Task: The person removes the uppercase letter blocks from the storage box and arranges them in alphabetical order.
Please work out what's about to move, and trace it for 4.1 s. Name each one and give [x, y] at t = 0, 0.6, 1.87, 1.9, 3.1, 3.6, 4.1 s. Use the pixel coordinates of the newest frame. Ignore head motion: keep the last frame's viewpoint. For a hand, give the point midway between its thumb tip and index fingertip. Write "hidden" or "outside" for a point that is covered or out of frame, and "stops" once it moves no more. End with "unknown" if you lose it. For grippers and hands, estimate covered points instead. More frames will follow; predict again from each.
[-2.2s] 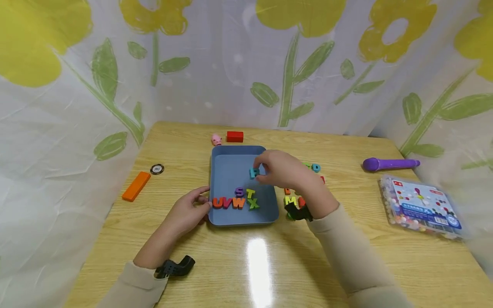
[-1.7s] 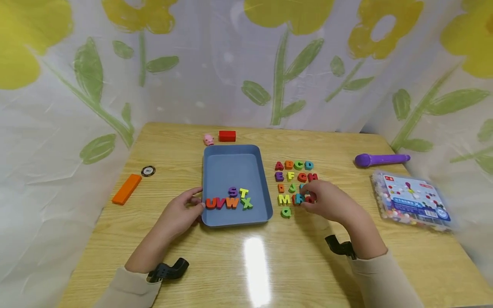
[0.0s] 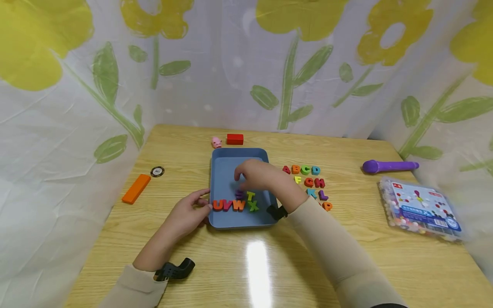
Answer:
purple letter S block: [240, 195] [240, 195] [318, 197] [320, 200] hidden hidden hidden
right hand: [232, 185] [234, 195] [308, 200] [310, 202] [264, 190] [244, 192] [246, 191]

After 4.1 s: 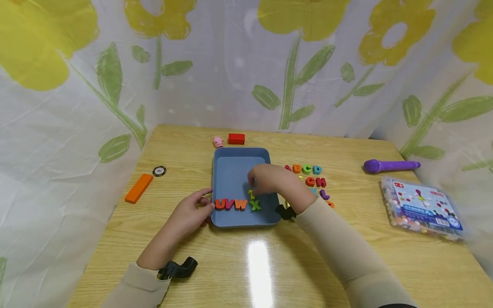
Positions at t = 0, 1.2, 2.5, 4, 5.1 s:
yellow letter T block: [252, 194] [251, 186] [334, 219] stops
red-orange letter U block: [220, 204] [220, 204] [220, 204] [221, 204] [302, 206]
right hand: [247, 191] [247, 187] [326, 218] [219, 204] [290, 209]

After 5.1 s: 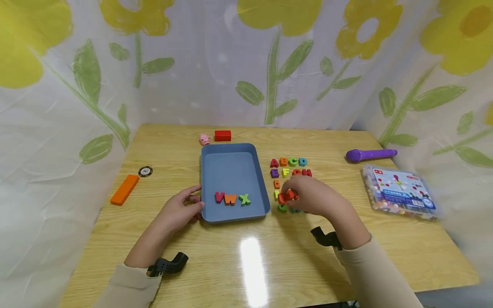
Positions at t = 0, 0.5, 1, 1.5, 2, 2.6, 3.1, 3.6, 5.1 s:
red-orange letter U block: [287, 197] [286, 220] stops
crimson letter V block: [220, 197] [220, 197] [220, 197] [220, 197] [217, 197] [246, 189] [298, 212] [298, 220] hidden
right hand: [277, 201] [279, 222] [260, 201] [214, 195] [215, 200] [243, 192] [292, 213] [293, 218] [229, 198]

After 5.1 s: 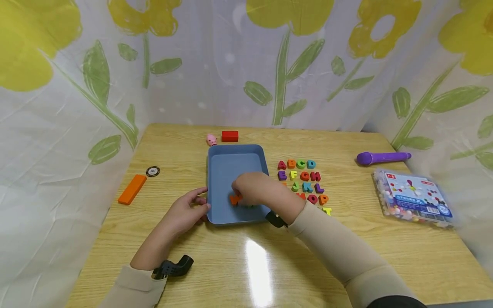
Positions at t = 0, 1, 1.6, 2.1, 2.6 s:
orange letter W block: [236, 199] [322, 207] [319, 225] hidden hidden
right hand: [235, 200] [316, 211] [312, 218] [257, 198] [247, 202]

